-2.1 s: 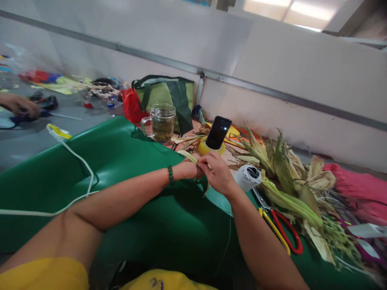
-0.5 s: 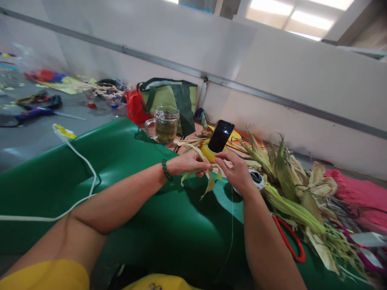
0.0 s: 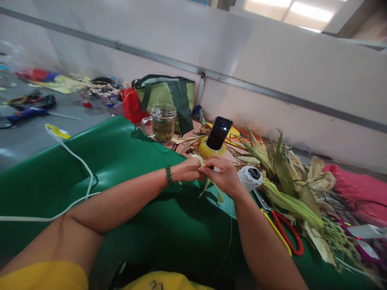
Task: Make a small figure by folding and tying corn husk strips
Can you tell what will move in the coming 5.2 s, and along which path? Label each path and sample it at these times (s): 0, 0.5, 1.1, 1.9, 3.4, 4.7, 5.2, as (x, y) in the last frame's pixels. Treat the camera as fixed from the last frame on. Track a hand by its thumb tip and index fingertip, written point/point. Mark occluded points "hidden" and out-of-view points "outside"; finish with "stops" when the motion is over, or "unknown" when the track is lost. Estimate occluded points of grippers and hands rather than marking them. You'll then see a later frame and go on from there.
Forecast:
knotted pale green corn husk strips: (202, 164) (203, 159) (202, 155) (202, 152) (207, 156) (205, 156) (204, 157)
left hand: (210, 178)/(203, 178) (214, 157)/(210, 160) (211, 156)/(207, 151) (209, 150)/(208, 148) (212, 150)/(211, 161) (209, 149)/(208, 150) (208, 159)/(209, 156)
right hand: (200, 165)/(202, 171) (208, 160)/(208, 167) (201, 161)/(207, 172) (204, 161)/(205, 169) (211, 157)/(209, 159) (209, 156)/(212, 167) (224, 148)/(215, 153)

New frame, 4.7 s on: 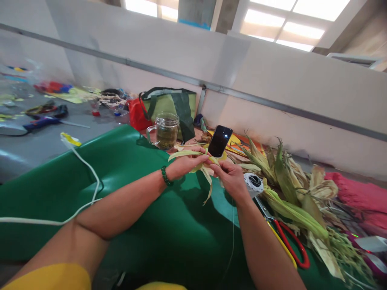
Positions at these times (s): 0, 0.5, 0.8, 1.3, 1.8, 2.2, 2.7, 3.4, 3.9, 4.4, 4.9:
knotted pale green corn husk strips: (207, 163) (206, 164) (208, 166) (208, 165) (203, 175) (208, 168) (209, 164) (205, 156) (205, 151) (205, 159) (201, 158)
left hand: (210, 156)/(209, 157) (210, 166)/(211, 163) (213, 169)/(213, 172) (212, 169)/(210, 174) unknown
right hand: (210, 163)/(214, 174) (225, 155)/(217, 160) (213, 164)/(209, 166) (214, 163)/(211, 164) (204, 170)/(203, 173) (224, 157)/(218, 159) (214, 162)/(215, 165) (218, 164)/(210, 157) (213, 160)/(208, 166) (207, 165)/(204, 173) (211, 166)/(202, 166)

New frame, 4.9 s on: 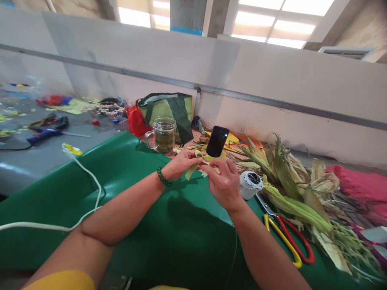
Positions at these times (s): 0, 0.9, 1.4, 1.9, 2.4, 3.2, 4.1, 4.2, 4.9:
knotted pale green corn husk strips: (199, 160) (202, 162) (203, 161) (207, 162) (208, 164) (209, 163) (207, 163) (208, 163) (203, 164)
left hand: (207, 161)/(208, 159) (209, 167)/(211, 166) (204, 164)/(209, 165) (212, 169)/(213, 170) (212, 167)/(213, 165) (211, 165)/(212, 161) (211, 167)/(212, 164) (211, 167)/(212, 164) (209, 165)/(204, 169)
right hand: (209, 167)/(200, 167) (201, 175)/(195, 176) (208, 163)/(207, 163) (210, 161)/(210, 165) (217, 156)/(218, 161) (228, 153)/(220, 166) (209, 167)/(208, 167) (211, 164)/(211, 167) (226, 158)/(227, 160)

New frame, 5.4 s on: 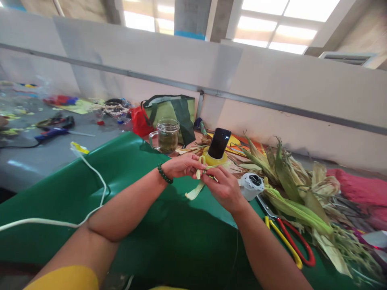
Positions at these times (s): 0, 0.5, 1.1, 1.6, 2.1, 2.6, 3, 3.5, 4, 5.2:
knotted pale green corn husk strips: (201, 168) (206, 166) (207, 169) (206, 167) (207, 164) (208, 164) (208, 169) (209, 171) (208, 163) (207, 165)
left hand: (209, 168)/(201, 171) (210, 176)/(206, 176) (212, 182)/(207, 181) (216, 179)/(209, 179) (216, 172)/(209, 174) (216, 174)/(209, 175) (217, 178)/(208, 178) (217, 182)/(209, 182) (215, 170)/(209, 171) (207, 172)/(207, 174)
right hand: (204, 176)/(198, 178) (208, 168)/(207, 168) (206, 171)/(211, 173) (209, 169)/(211, 166) (214, 161)/(212, 176) (221, 159)/(219, 161) (211, 162)/(210, 175) (206, 170)/(209, 173) (227, 159)/(222, 165) (214, 171)/(213, 178)

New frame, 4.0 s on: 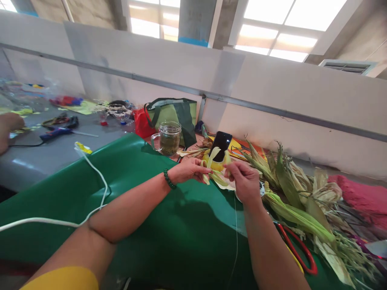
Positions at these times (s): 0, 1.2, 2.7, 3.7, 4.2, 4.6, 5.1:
knotted pale green corn husk strips: (209, 166) (208, 168) (209, 167) (210, 165) (217, 193) (213, 173) (210, 167)
left hand: (216, 173)/(209, 174) (207, 175)/(208, 177) (206, 173)/(199, 176) (202, 175)/(207, 175) (211, 203)/(207, 208) (221, 184)/(218, 185) (218, 177)/(213, 177)
right hand: (227, 162)/(223, 168) (214, 174)/(214, 181) (211, 170)/(211, 175) (212, 170)/(211, 173) (222, 163)/(221, 166) (236, 157)/(219, 160) (224, 162)/(223, 164)

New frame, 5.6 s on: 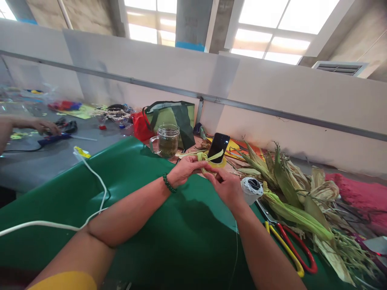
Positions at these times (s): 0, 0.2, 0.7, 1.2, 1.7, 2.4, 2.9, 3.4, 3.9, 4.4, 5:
knotted pale green corn husk strips: (202, 158) (201, 156) (198, 155) (209, 169) (209, 167) (204, 162) (207, 169) (203, 179) (209, 172) (210, 160) (214, 161)
left hand: (211, 162)/(207, 164) (212, 162)/(208, 163) (206, 154)/(203, 157) (217, 171)/(211, 176) (214, 164)/(211, 170) (212, 165)/(209, 164) (215, 183)/(215, 188) (215, 185)/(216, 187) (216, 188)/(216, 191) (208, 178)/(216, 160) (210, 180)/(218, 161)
right hand: (208, 172)/(209, 174) (204, 172)/(205, 176) (204, 190)/(215, 200) (218, 164)/(218, 174) (221, 161)/(220, 173) (199, 183)/(214, 194) (210, 170)/(209, 174) (210, 170)/(212, 181) (213, 171)/(216, 165) (210, 166)/(210, 184) (211, 167)/(210, 174)

